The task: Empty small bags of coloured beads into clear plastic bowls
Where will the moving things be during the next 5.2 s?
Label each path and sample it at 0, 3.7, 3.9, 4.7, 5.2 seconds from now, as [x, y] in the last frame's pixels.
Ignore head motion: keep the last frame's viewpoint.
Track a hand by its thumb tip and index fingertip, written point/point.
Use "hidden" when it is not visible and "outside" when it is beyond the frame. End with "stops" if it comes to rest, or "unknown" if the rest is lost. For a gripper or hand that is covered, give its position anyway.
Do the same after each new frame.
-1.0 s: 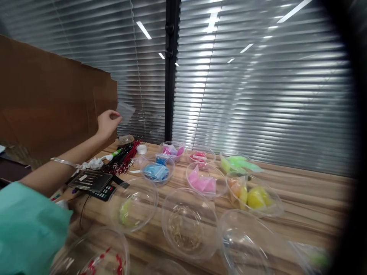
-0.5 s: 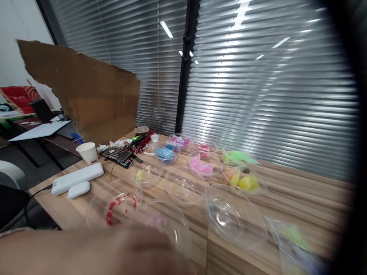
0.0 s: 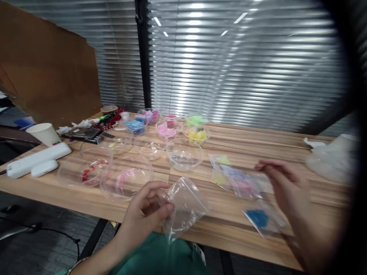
small clear zip bag: [185, 208] [188, 215] [179, 209] [165, 201] [164, 201]
left hand: [172, 202]/[169, 187] [195, 224]/[196, 208] [186, 222]/[184, 192] [174, 206]/[170, 186] [172, 207]/[170, 186]

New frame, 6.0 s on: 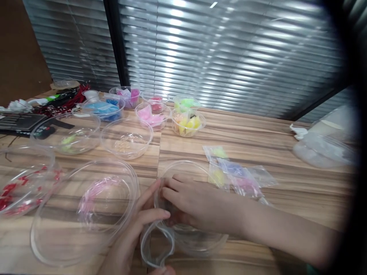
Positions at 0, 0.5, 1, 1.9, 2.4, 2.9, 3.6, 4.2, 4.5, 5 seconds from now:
small clear zip bag: [157, 245] [161, 245] [157, 244] [155, 243] [163, 241] [161, 239] [160, 241] [156, 242] [161, 241] [169, 246]
left hand: [170, 267]/[168, 216] [176, 272]/[171, 212] [182, 273]/[173, 208] [179, 266]/[169, 208] [177, 262]/[170, 210] [177, 257]/[171, 209] [176, 261]/[169, 204] [177, 258]/[171, 208] [174, 260]/[169, 208] [174, 246]/[175, 212]
right hand: [170, 215]/[166, 208] [176, 203]/[174, 218] [167, 237]/[165, 255] [161, 248]/[158, 269] [192, 200]/[181, 178] [178, 220]/[173, 222] [168, 231]/[168, 244] [164, 246]/[169, 264] [187, 197]/[168, 213] [205, 190]/[196, 196]

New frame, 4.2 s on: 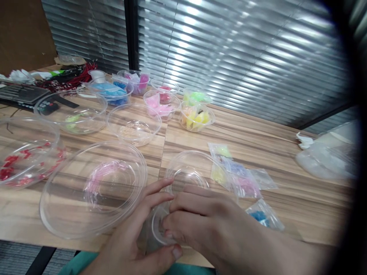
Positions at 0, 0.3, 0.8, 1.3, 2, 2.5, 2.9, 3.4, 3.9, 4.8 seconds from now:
small clear zip bag: [159, 228] [163, 227] [170, 232] [170, 231] [169, 234] [166, 235] [166, 235] [157, 233] [156, 235] [164, 239]
left hand: [178, 244]/[176, 198] [175, 245]/[174, 197] [174, 233]/[179, 202] [173, 230]/[177, 202] [170, 226]/[177, 203] [172, 240]/[177, 203] [177, 251]/[177, 198] [177, 247]/[174, 199] [176, 247]/[174, 199] [174, 237]/[177, 207]
right hand: [168, 232]/[171, 249] [197, 189]/[177, 202] [206, 185]/[197, 190] [201, 199]/[192, 212] [195, 223]/[181, 223] [189, 217]/[186, 227] [188, 218]/[185, 228] [170, 232]/[169, 257] [165, 232]/[166, 248] [194, 222]/[180, 222]

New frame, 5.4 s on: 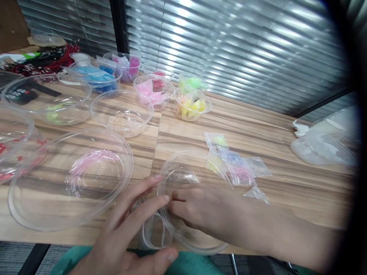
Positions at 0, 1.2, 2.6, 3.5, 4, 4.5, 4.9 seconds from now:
small clear zip bag: [155, 231] [141, 241] [151, 237] [150, 237] [149, 237] [141, 261] [147, 250]
left hand: [165, 236]/[166, 200] [165, 237]/[161, 198] [164, 234]/[173, 236] unknown
right hand: [188, 205]/[181, 218] [152, 232]/[149, 253] unknown

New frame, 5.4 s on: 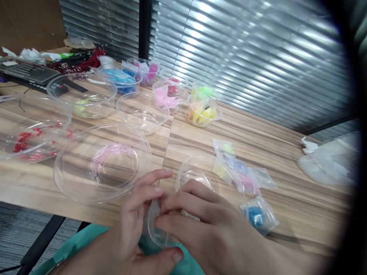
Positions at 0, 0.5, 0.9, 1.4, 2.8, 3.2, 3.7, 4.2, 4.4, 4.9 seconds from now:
small clear zip bag: [156, 227] [159, 233] [162, 237] [162, 232] [163, 227] stops
right hand: [162, 231]/[155, 238] [208, 198]/[203, 207] [190, 225]/[187, 236] [187, 217]/[182, 221] [191, 195]/[193, 203] [170, 229]/[156, 233] [201, 190]/[195, 198] [187, 200]/[184, 204] [190, 194]/[188, 200] [193, 202]/[190, 213]

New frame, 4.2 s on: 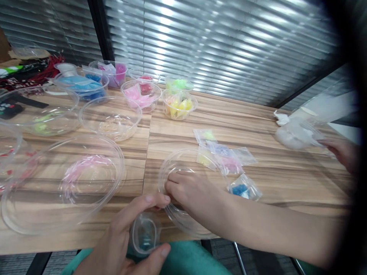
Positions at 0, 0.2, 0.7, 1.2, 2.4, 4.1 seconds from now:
small clear zip bag: [145, 235] [145, 235] [144, 235] [145, 235] [125, 240] hidden
left hand: [157, 237]/[151, 197] [157, 238]/[151, 198] [155, 242]/[148, 199] [154, 241]/[149, 197] [161, 241]/[146, 199] outside/[137, 250]
right hand: [176, 196]/[173, 202] [178, 190]/[177, 196] [178, 198]/[179, 210] [179, 196]/[180, 201] [154, 230]/[158, 230] unknown

